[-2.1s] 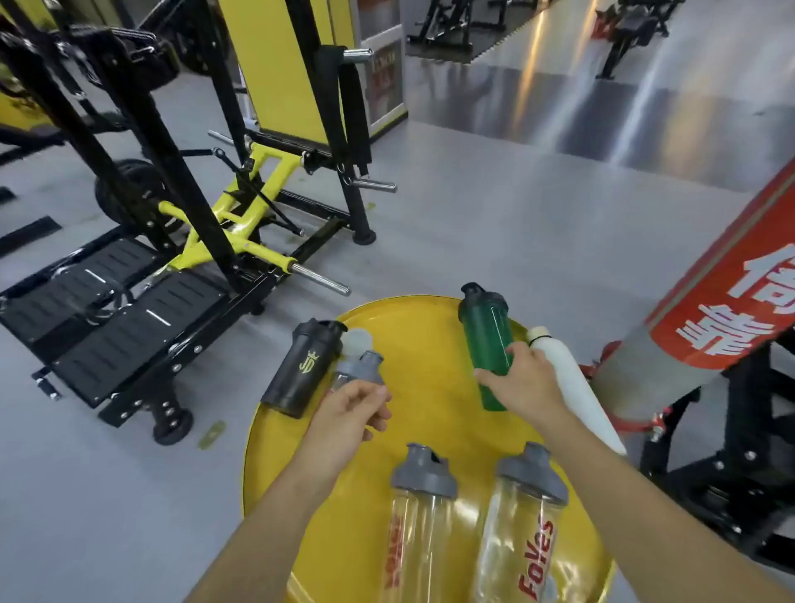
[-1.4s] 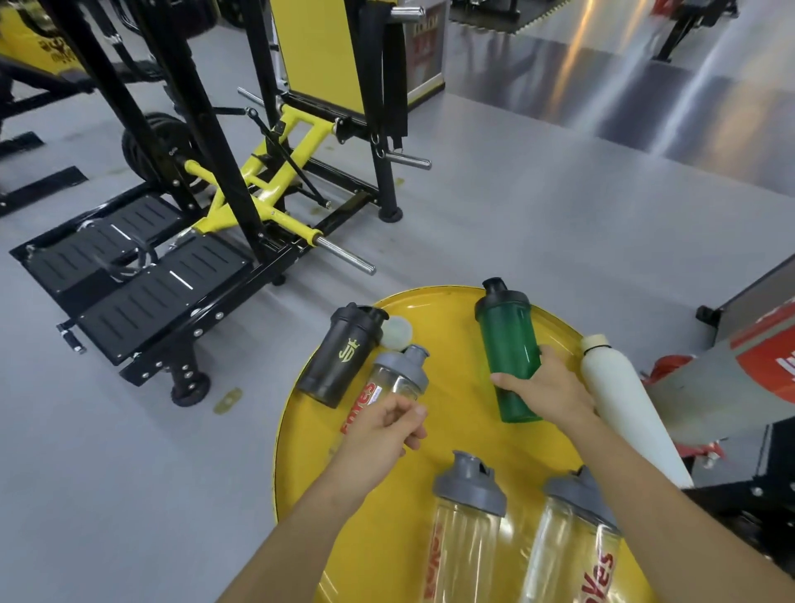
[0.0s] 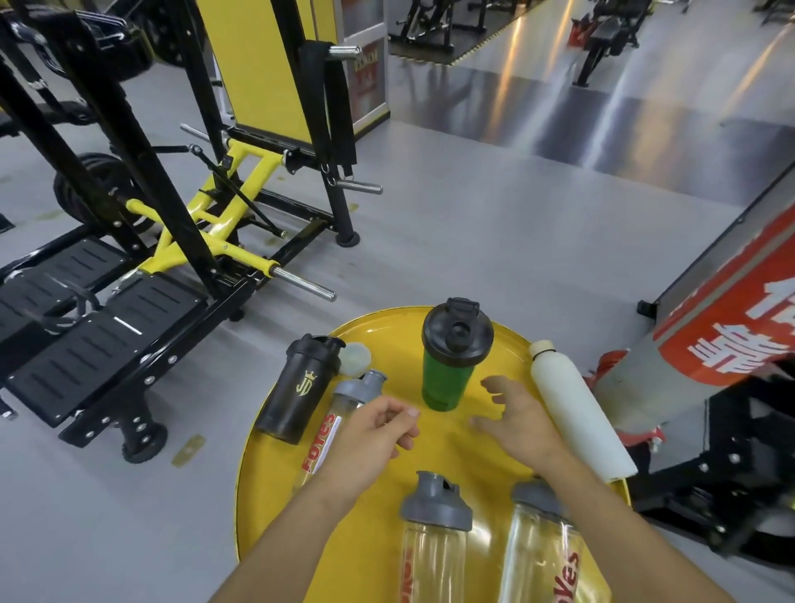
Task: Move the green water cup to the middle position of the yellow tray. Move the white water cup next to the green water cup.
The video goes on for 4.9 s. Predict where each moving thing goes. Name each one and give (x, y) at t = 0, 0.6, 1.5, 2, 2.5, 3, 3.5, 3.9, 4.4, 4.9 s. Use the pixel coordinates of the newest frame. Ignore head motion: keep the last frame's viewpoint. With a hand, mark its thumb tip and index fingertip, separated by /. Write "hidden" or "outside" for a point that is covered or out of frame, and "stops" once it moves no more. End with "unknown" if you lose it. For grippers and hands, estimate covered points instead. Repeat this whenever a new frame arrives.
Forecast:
white water bottle: (580, 413) (573, 396) (541, 374) (528, 370) (523, 370) (518, 367) stops
left hand: (415, 411)/(419, 418) (420, 411)/(425, 414) (421, 409)/(425, 409) (414, 408)/(416, 404) (411, 411)/(415, 407) (412, 413)/(416, 410) (414, 414)/(418, 411) (409, 414)/(413, 413) (410, 415)/(415, 414) (387, 398)/(388, 393)
right hand: (467, 421)/(482, 380) (546, 418)/(573, 387) (521, 400)/(554, 357) (499, 386)/(542, 347) (495, 389)/(541, 347) (490, 388)/(532, 346) (489, 392)/(528, 344) (489, 390)/(524, 342) (490, 409)/(524, 360) (490, 423)/(500, 411)

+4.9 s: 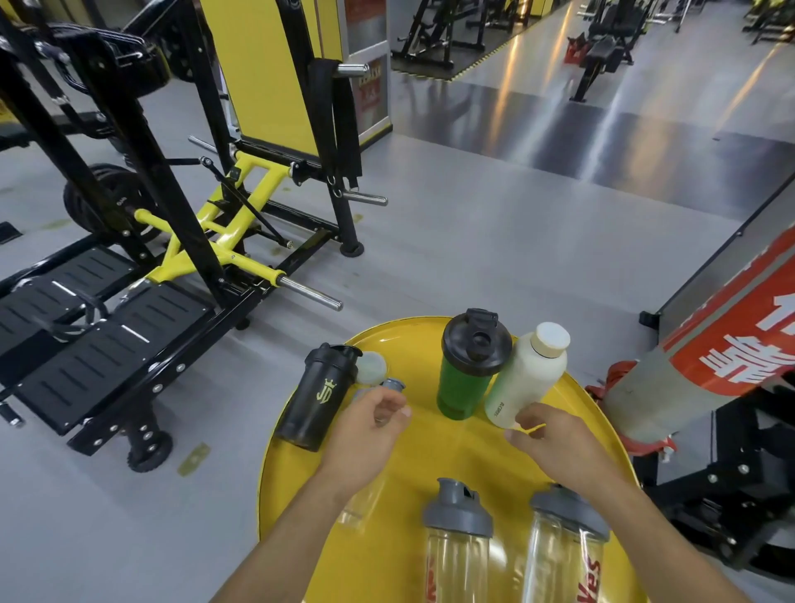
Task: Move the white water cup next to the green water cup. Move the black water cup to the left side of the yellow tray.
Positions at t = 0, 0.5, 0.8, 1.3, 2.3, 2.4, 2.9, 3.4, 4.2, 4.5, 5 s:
black shaker bottle with logo: (319, 397) (316, 390) (316, 389) (322, 381) (405, 323) (403, 327) (403, 346) (406, 365) (405, 371) (405, 378) (396, 382)
left hand: (406, 407)/(407, 402) (340, 393)/(331, 367) (336, 399)/(306, 361) (349, 391)/(314, 353) (428, 347)/(394, 299) (427, 352)/(392, 306) (420, 379)/(391, 328) (417, 397)/(393, 339) (413, 398)/(388, 342) (409, 398)/(386, 345) (387, 427)/(352, 382)
right hand: (505, 432)/(514, 420) (461, 461)/(471, 456) (459, 470)/(469, 466) (464, 472)/(472, 471) (466, 472)/(472, 472) (466, 469)/(473, 471) (456, 462)/(462, 462) (460, 468)/(465, 469) (461, 473)/(464, 475) (462, 473)/(465, 477) (466, 478)/(470, 475)

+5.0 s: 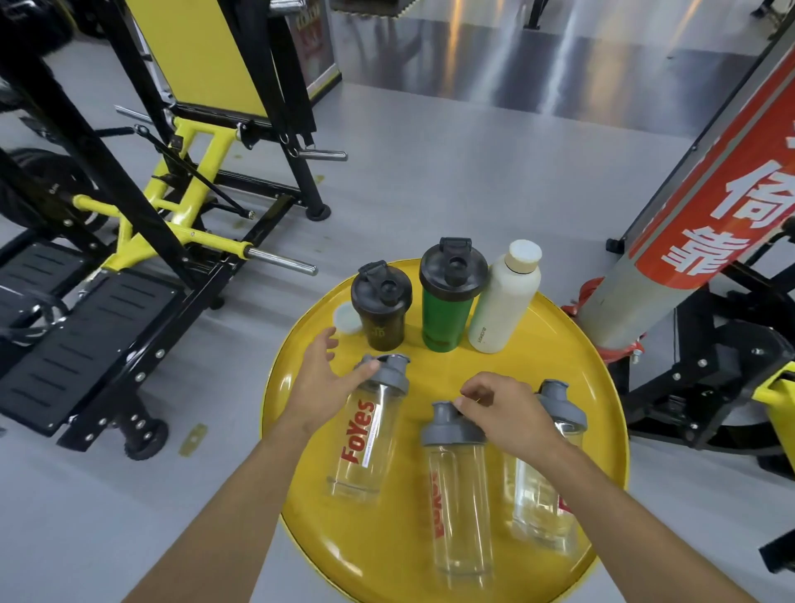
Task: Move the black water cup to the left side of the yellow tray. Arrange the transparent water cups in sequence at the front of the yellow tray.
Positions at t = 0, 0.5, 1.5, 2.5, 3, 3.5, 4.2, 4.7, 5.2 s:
clear shaker bottle with grey lid: (370, 426) (374, 425) (377, 369) (378, 360) stops
clear shaker bottle with grey lid: (458, 491) (458, 491) (458, 491) (458, 491) (451, 493) (449, 420) (451, 361) stops
left hand: (377, 363)/(336, 328) (408, 416)/(354, 362) (401, 388)/(363, 325) (389, 388)/(363, 320) (388, 426)/(350, 358) (378, 445)/(342, 384) (377, 452)/(351, 399) (380, 458)/(356, 408) (387, 462)/(364, 412)
right hand: (457, 397)/(461, 395) (468, 420)/(471, 419) (479, 431)/(484, 434) (466, 454)/(482, 427) (417, 478)/(464, 445) (422, 415)/(476, 354) (429, 390)/(467, 328) stops

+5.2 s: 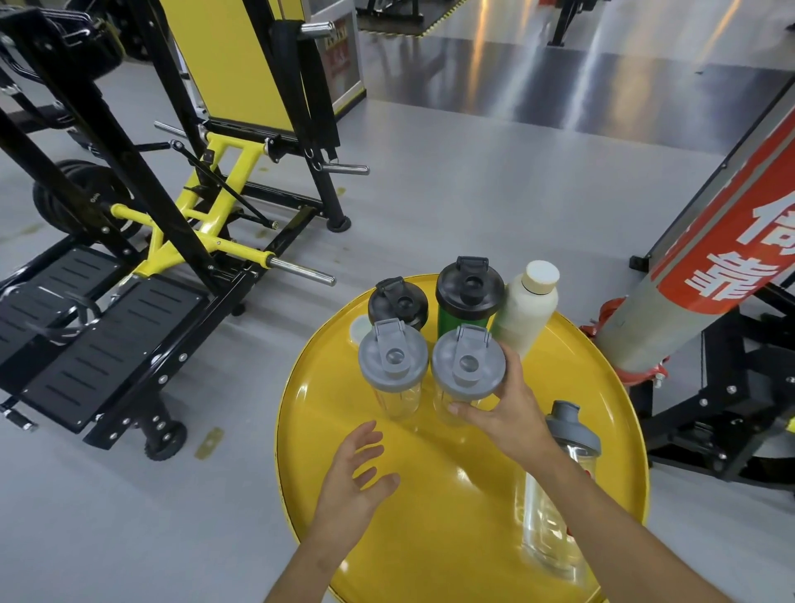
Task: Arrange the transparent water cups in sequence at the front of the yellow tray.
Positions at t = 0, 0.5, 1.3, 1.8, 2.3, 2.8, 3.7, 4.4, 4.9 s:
large clear shaker bottle with grey lid: (559, 489) (559, 489) (558, 487) (549, 483) (560, 422) (548, 388) (541, 379) stops
left hand: (398, 478)/(378, 426) (411, 479)/(396, 428) (435, 487)/(423, 435) (437, 486)/(420, 435) (440, 490)/(425, 437) (436, 496)/(418, 442) (433, 496)/(414, 445) (435, 491)/(417, 440) (400, 470)/(387, 424)
right hand: (449, 410)/(479, 345) (513, 417)/(519, 381) (548, 443)/(587, 430) (529, 441)/(569, 417) (541, 425)/(582, 368) (532, 423)/(556, 348) (529, 416)/(548, 337) (539, 409)/(567, 318) (531, 406)/(551, 323)

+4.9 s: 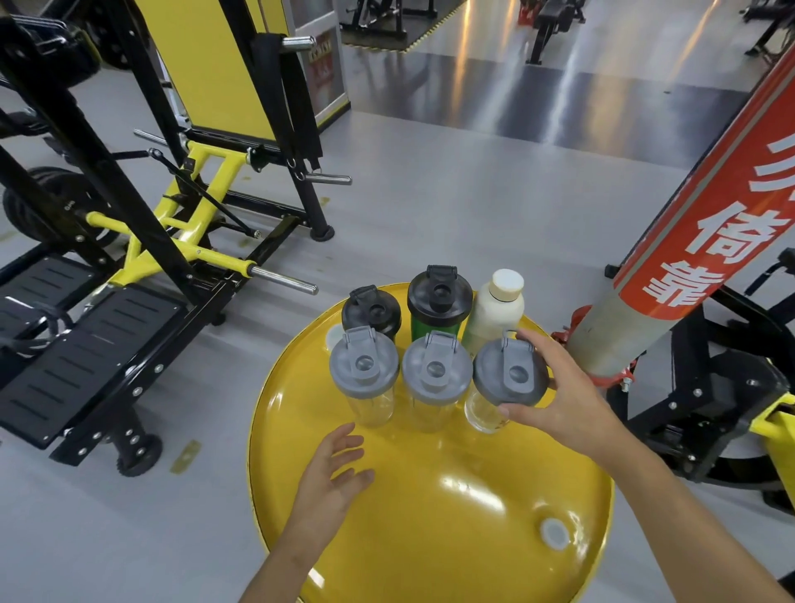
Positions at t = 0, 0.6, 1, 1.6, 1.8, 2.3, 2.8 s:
left hand: (371, 476)/(358, 431) (336, 422)/(330, 375) (329, 329)/(326, 294) (402, 312)/(377, 278) (406, 318)/(384, 287) (396, 313)/(398, 289) (396, 310)/(392, 285)
right hand: (497, 410)/(515, 329) (501, 409)/(519, 326) (501, 382)/(505, 317) (495, 388)/(495, 340) (503, 390)/(503, 339) stops

